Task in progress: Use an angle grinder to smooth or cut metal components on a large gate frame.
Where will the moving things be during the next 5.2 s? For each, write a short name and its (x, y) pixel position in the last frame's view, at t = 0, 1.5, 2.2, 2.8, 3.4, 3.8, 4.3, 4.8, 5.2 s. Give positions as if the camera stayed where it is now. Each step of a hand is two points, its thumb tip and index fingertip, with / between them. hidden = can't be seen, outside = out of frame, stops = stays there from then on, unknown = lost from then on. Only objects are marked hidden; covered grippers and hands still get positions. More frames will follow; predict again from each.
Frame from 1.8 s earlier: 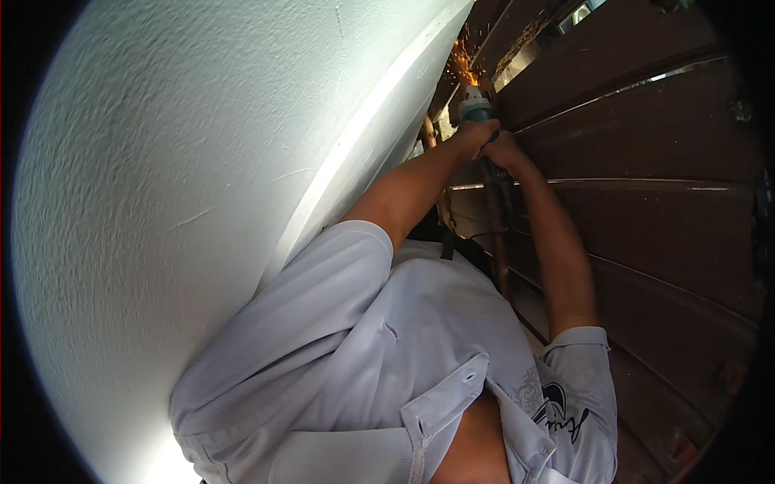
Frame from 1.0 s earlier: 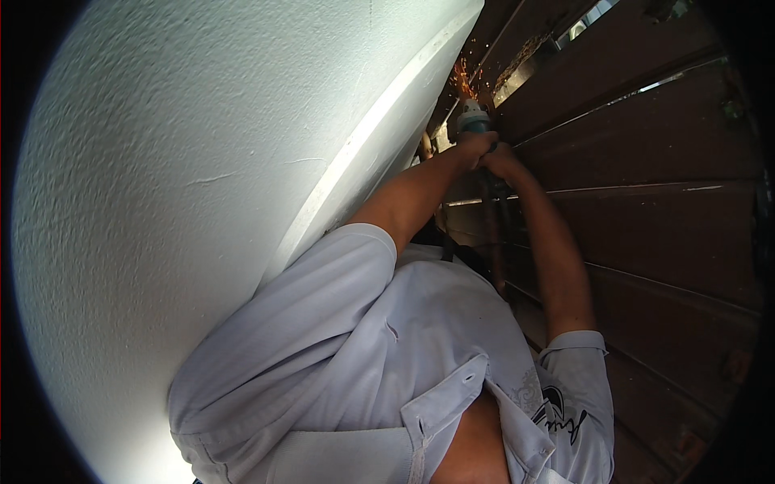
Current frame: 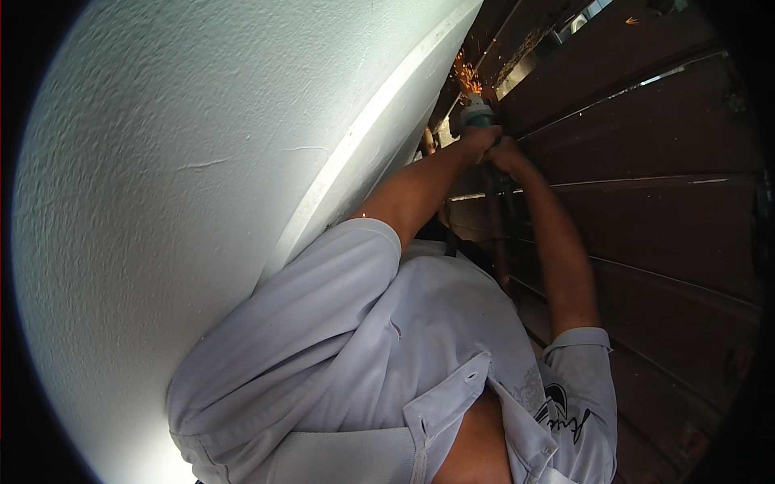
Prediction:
teal angle grinder: (483, 129) (488, 145) (486, 155) (497, 156) (496, 152) stops
left hand: (500, 129)/(488, 134) (504, 146)/(500, 155) (493, 171)/(500, 157) (511, 153)/(512, 159) (511, 148)/(511, 155) stops
right hand: (482, 156)/(487, 148) (484, 173)/(495, 164) (483, 179)/(493, 169) (494, 181)/(501, 176) (494, 175)/(502, 168) stops

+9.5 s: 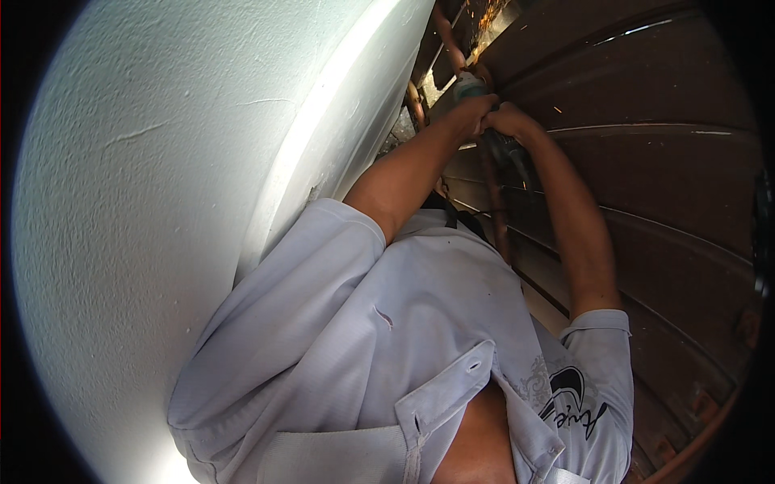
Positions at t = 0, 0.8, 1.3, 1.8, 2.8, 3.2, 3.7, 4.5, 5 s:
teal angle grinder: (482, 102) (484, 102) (485, 102) (484, 101) (463, 170) (473, 195) (462, 183) (462, 215) (467, 202)
left hand: (495, 98)/(494, 107) (496, 103)/(492, 113) (500, 99)/(497, 109) (498, 97)/(496, 108) (480, 176)/(469, 176) (468, 195)/(472, 198) (453, 249)/(458, 248) (482, 217)/(479, 224) (482, 205)/(479, 211)
right hand: (481, 128)/(487, 123) (482, 130)/(490, 124) (482, 128)/(486, 124) (482, 127)/(486, 124) (457, 206)/(481, 169) (458, 226)/(478, 196) (451, 214)/(463, 189) (455, 253)/(472, 215) (459, 243)/(473, 215)

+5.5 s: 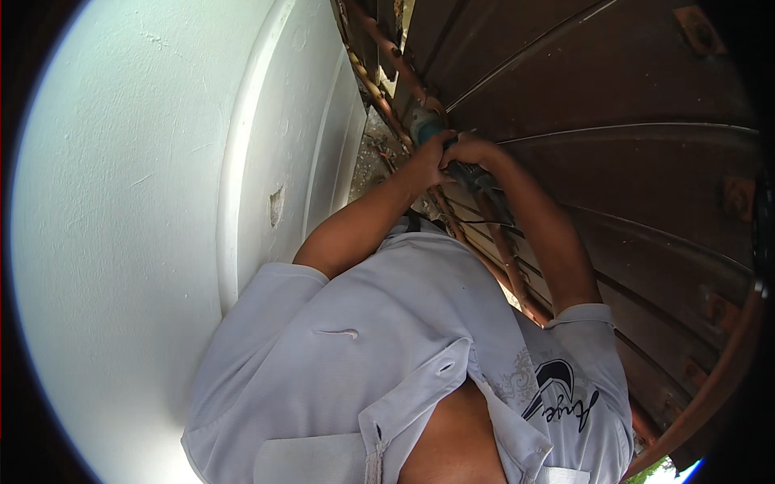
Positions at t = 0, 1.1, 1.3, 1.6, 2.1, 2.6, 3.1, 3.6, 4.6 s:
teal angle grinder: (438, 139) (448, 128) (449, 126) (448, 127) (448, 122) stops
left hand: (461, 134)/(459, 135) (460, 111)/(471, 124) (461, 110)/(469, 123) (459, 110)/(468, 121) (462, 105)/(470, 116) (464, 103)/(473, 113) unknown
right hand: (444, 165)/(452, 145) (452, 148)/(456, 143) (450, 146)/(453, 142) (449, 143)/(453, 140) (449, 137)/(454, 135) stops

